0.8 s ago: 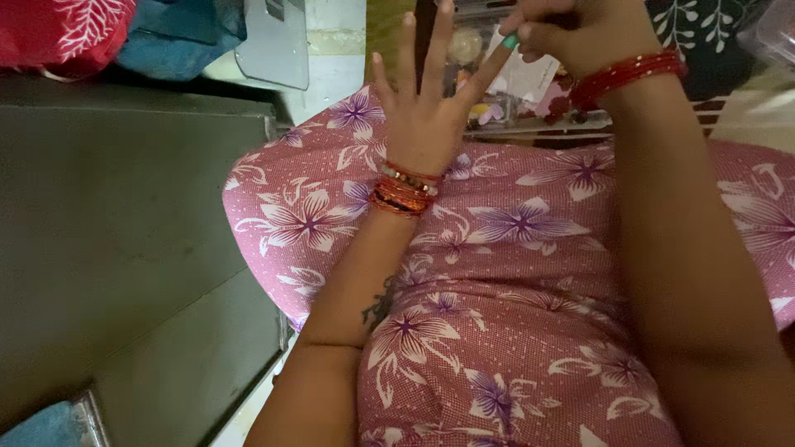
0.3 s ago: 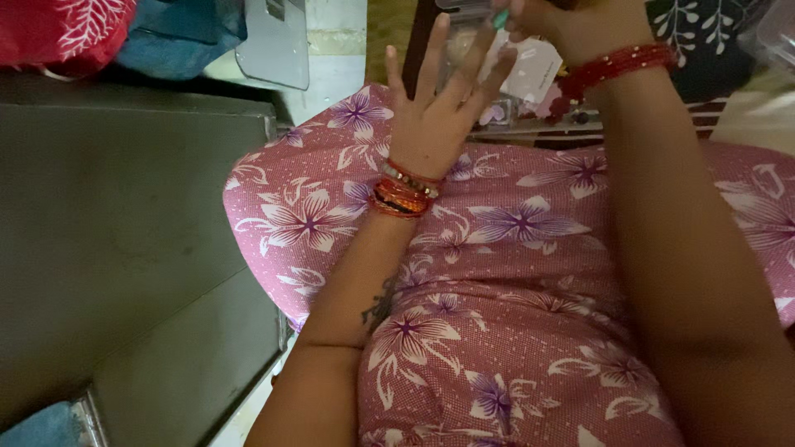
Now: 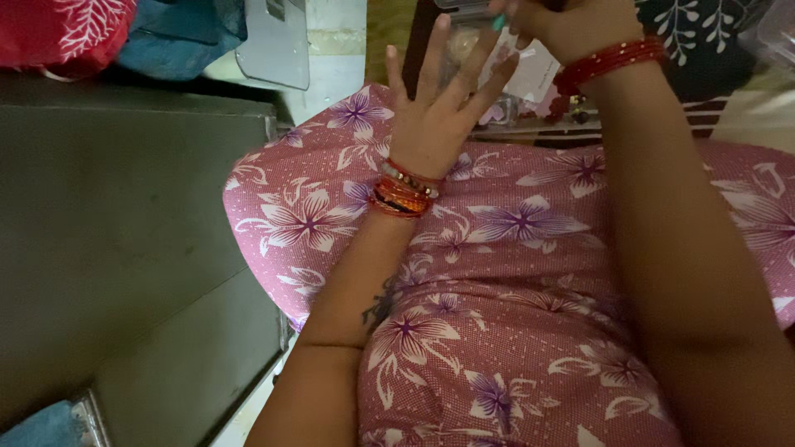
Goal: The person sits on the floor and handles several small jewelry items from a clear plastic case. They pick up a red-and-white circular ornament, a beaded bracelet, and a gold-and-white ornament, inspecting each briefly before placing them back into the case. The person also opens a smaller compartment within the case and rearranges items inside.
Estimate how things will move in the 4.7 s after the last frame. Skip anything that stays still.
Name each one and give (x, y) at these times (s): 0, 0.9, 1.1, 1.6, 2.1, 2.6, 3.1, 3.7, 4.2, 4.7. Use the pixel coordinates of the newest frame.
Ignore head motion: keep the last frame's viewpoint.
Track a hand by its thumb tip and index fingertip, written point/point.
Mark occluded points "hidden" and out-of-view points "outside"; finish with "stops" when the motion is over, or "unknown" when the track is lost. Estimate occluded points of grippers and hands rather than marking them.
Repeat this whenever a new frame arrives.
small white packet: (532, 72) (532, 72) (532, 72) (532, 72) (532, 72) (532, 72) (532, 72) (532, 72) (532, 72) (502, 71)
left hand: (444, 80)/(508, 59) (450, 81)/(510, 63) (448, 79)/(513, 63) (456, 80)/(513, 64) (467, 82)/(516, 66) (479, 88)/(511, 65) (453, 78)/(507, 59) (482, 102)/(498, 44) (465, 83)/(464, 21) (446, 95)/(444, 18)
right hand: (513, 5)/(505, 7) (505, 23)/(504, 5) (503, 23)/(501, 7) (504, 27)/(514, 17) (502, 28)/(512, 18) (502, 25)/(493, 19) (501, 28)/(489, 14) (524, 4)/(521, 21) (509, 7)/(512, 13) (508, 59)/(509, 53)

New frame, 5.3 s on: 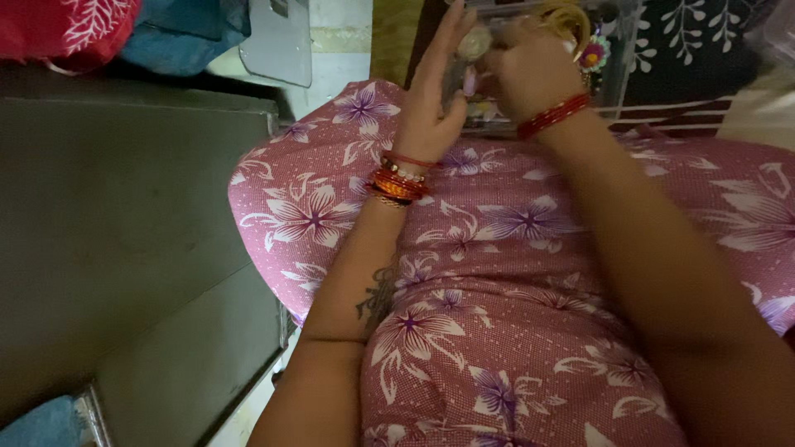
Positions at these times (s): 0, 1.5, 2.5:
lilac artificial nail: (470, 81) (470, 81) (496, 48)
left hand: (453, 96)/(453, 16) (456, 92)/(454, 20) (463, 86)/(473, 26)
right hand: (489, 82)/(491, 67) (486, 58)/(492, 57) (502, 33)/(497, 33)

